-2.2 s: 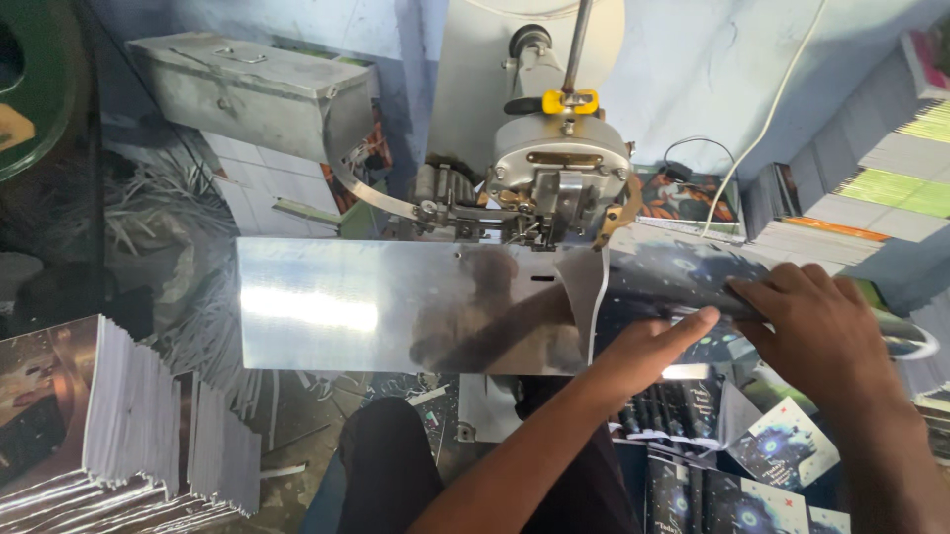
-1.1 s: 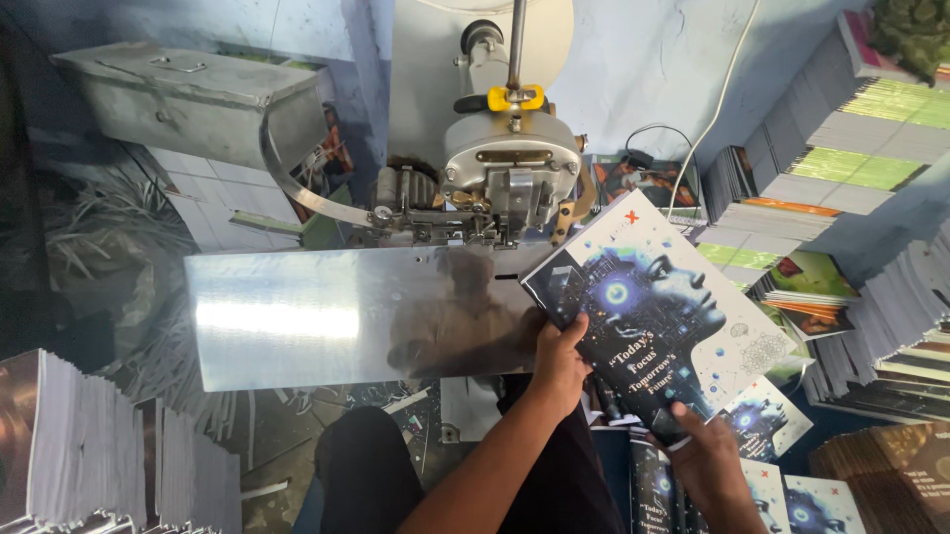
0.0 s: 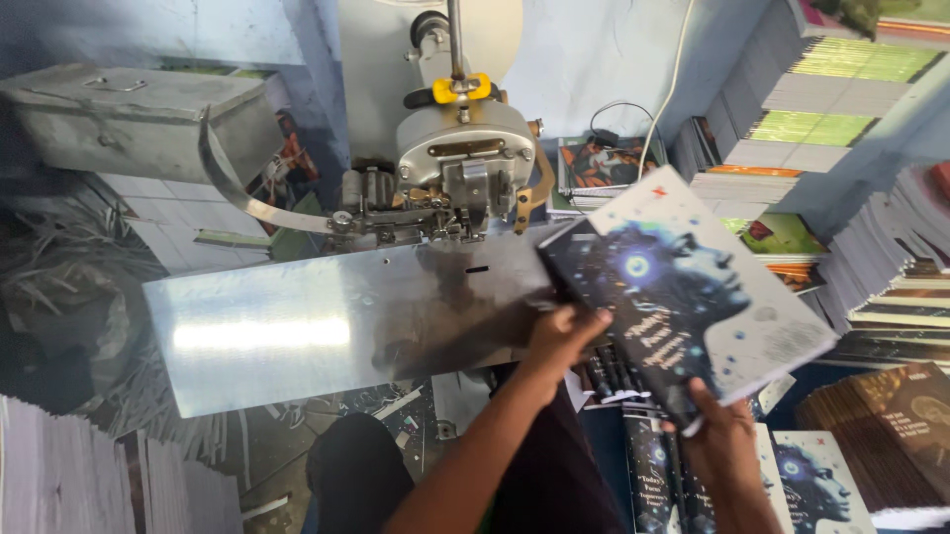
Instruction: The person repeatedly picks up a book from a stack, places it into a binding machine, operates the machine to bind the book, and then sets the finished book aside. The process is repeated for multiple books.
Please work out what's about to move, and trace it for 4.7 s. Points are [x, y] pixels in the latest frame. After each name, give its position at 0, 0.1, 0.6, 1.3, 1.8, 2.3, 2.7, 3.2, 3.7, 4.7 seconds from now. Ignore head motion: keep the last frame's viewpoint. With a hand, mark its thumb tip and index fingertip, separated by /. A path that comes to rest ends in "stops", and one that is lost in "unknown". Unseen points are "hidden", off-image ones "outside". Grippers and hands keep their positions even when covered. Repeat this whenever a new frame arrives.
book with blue futuristic face cover: [686, 297] [729, 315] [842, 393] [725, 466] [725, 466] [725, 466] [725, 466] hidden hidden hidden
left hand: [606, 319]/[599, 320] [579, 295]/[573, 293] [553, 297]/[542, 285] [556, 293]/[549, 280] [549, 296]/[544, 284] [447, 285]/[438, 269] [379, 295]/[371, 280] [338, 324]/[327, 300] [184, 390]/[164, 375] outside
right hand: [699, 387]/[701, 364] [737, 402]/[738, 380] [840, 469]/[854, 446] [717, 509]/[716, 502] [785, 418]/[794, 421] [673, 308]/[693, 280] [516, 306]/[519, 266] [370, 315]/[357, 273] [344, 314]/[331, 269] [336, 325]/[320, 294]

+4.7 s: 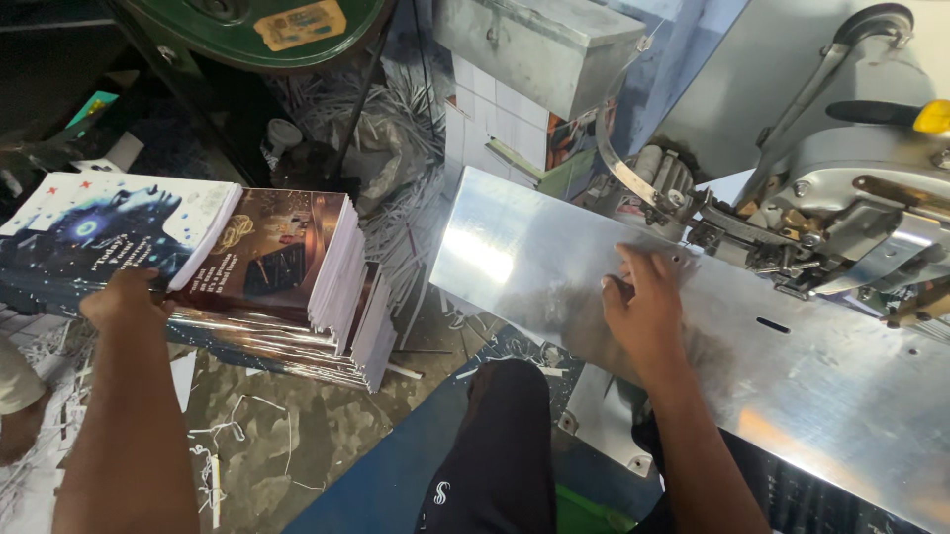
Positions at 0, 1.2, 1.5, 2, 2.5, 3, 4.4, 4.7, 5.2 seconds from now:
book with blue futuristic face cover: [116, 237] [294, 294] [312, 307] [336, 299] [419, 318] [478, 308] [466, 279] [458, 290] [460, 224]
left hand: [146, 264]/[136, 279] [342, 342]/[341, 331] [373, 353]/[375, 338] [358, 389]/[357, 420] [352, 269]/[344, 229] [386, 249]/[389, 224] [375, 321]/[376, 288] [349, 311]/[355, 278] [309, 172]/[354, 203]
right hand: [609, 281]/[619, 247] [475, 307]/[480, 291] [400, 334]/[396, 332] [427, 323]/[424, 295] [517, 346]/[511, 308] [561, 347]/[558, 313] [575, 386]/[563, 330] [553, 379]/[546, 355] [551, 302]/[542, 275]

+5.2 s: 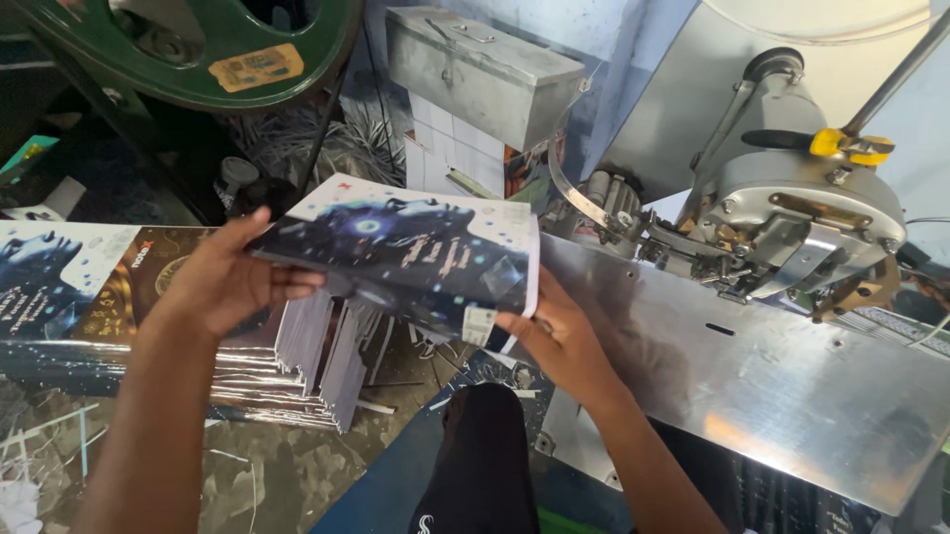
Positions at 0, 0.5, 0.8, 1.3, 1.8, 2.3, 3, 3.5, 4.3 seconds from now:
book with blue futuristic face cover: [404, 252] [470, 266] [496, 278] [504, 287] [508, 288] [525, 294] [562, 307] [606, 323] [642, 334]
left hand: [261, 208]/[308, 235] [379, 208]/[391, 199] [420, 215]/[423, 213] [437, 216]/[422, 192] [444, 214]/[426, 185] [461, 219]/[453, 185] [509, 231]/[499, 199] [550, 244]/[538, 212] [581, 255]/[570, 221]
right hand: [504, 321]/[494, 297] [562, 275]/[550, 268] [579, 277]/[573, 282] [588, 267]/[600, 281] [594, 272]/[602, 292] [608, 278]/[614, 306] [667, 289]/[664, 323] [716, 306]/[713, 337] [753, 328]/[795, 295]

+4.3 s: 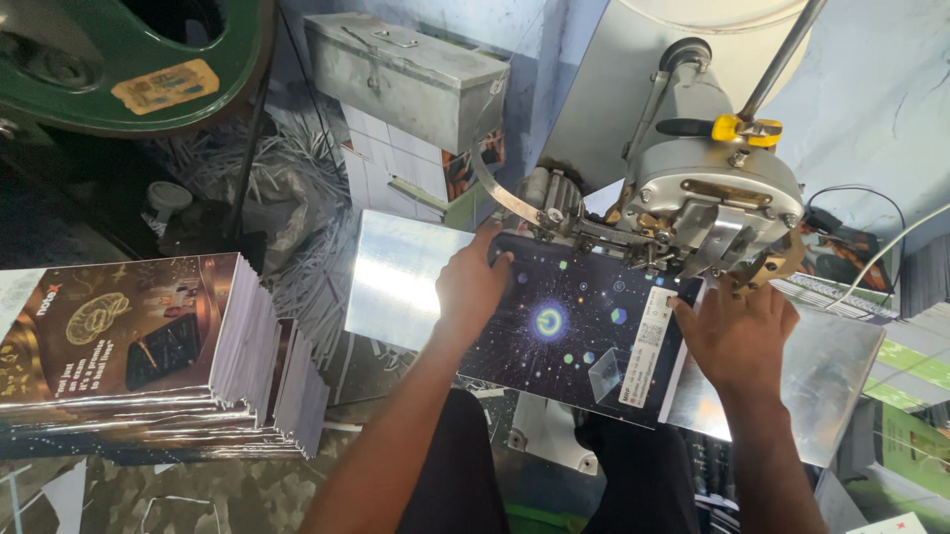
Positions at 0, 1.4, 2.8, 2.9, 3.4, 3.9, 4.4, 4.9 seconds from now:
book with blue futuristic face cover: [576, 328] [577, 331] [580, 333] [581, 334] [587, 332] [620, 343] [636, 346] [648, 346]
left hand: [508, 257]/[495, 224] [504, 265]/[487, 251] [512, 267]/[505, 234] [512, 268]/[505, 235] [518, 265]/[512, 229] [552, 276]/[539, 244] [567, 279]/[557, 244] [575, 279]/[565, 244]
right hand: [677, 309]/[711, 272] [674, 316]/[692, 281] [682, 318]/[698, 282] [683, 319]/[699, 284] [687, 318]/[702, 281] [728, 330]/[748, 299] [745, 332]/[763, 297] [756, 332]/[773, 296]

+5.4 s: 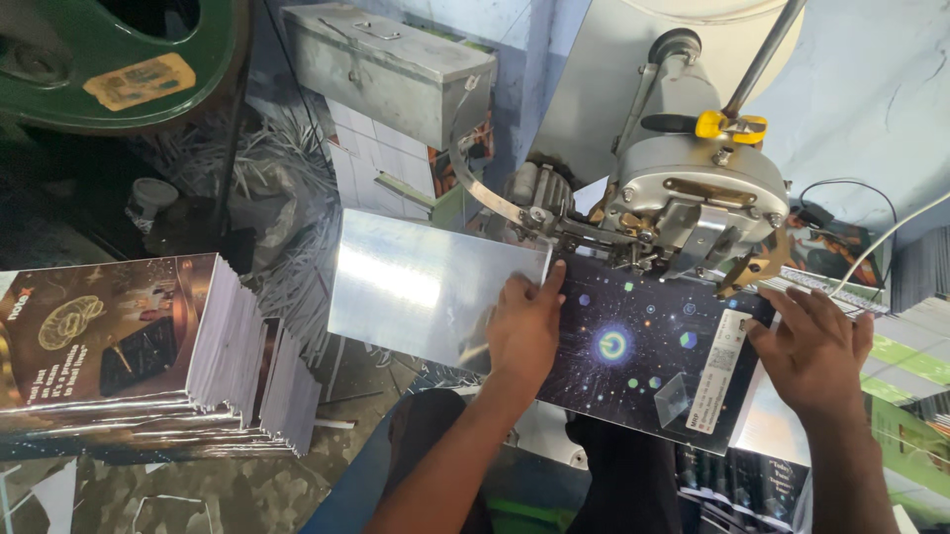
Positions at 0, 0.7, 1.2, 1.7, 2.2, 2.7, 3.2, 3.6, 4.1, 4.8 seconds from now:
book with blue futuristic face cover: [644, 349] [689, 359] [708, 361] [714, 363] [716, 363] [716, 368] [714, 367] [744, 370] [817, 382] [871, 458]
left hand: [561, 298]/[562, 266] [601, 311]/[606, 278] [617, 314]/[620, 281] [624, 316]/[629, 284] [625, 317]/[631, 284] [627, 321]/[630, 287] [628, 332]/[633, 286] [656, 373]/[648, 352] [782, 438]/[744, 436] [775, 431]/[779, 419]
right hand: [752, 331]/[768, 294] [654, 292]/[670, 275] [668, 296]/[686, 273] [675, 298]/[691, 275] [676, 298]/[693, 275] [679, 305]/[696, 283] [743, 355]/[739, 286] [779, 363]/[783, 277] [863, 434]/[855, 382] outside/[814, 502]

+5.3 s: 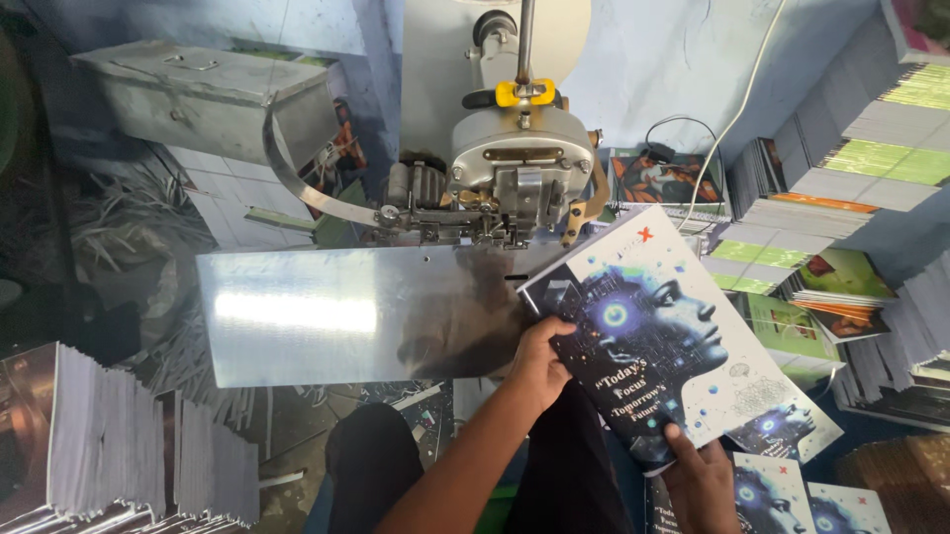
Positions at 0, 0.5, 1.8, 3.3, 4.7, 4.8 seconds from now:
book with blue futuristic face cover: [653, 335] [653, 330] [809, 394] [757, 501] stops
left hand: [569, 324]/[582, 316] [612, 338]/[613, 332] [600, 314]/[588, 300] [596, 315]/[590, 299] [448, 316]/[435, 283] [441, 319]/[431, 285]
right hand: [674, 425]/[674, 408] [666, 415]/[675, 399] [800, 482]/[813, 458] outside [597, 323]/[611, 287] [574, 317]/[586, 281]

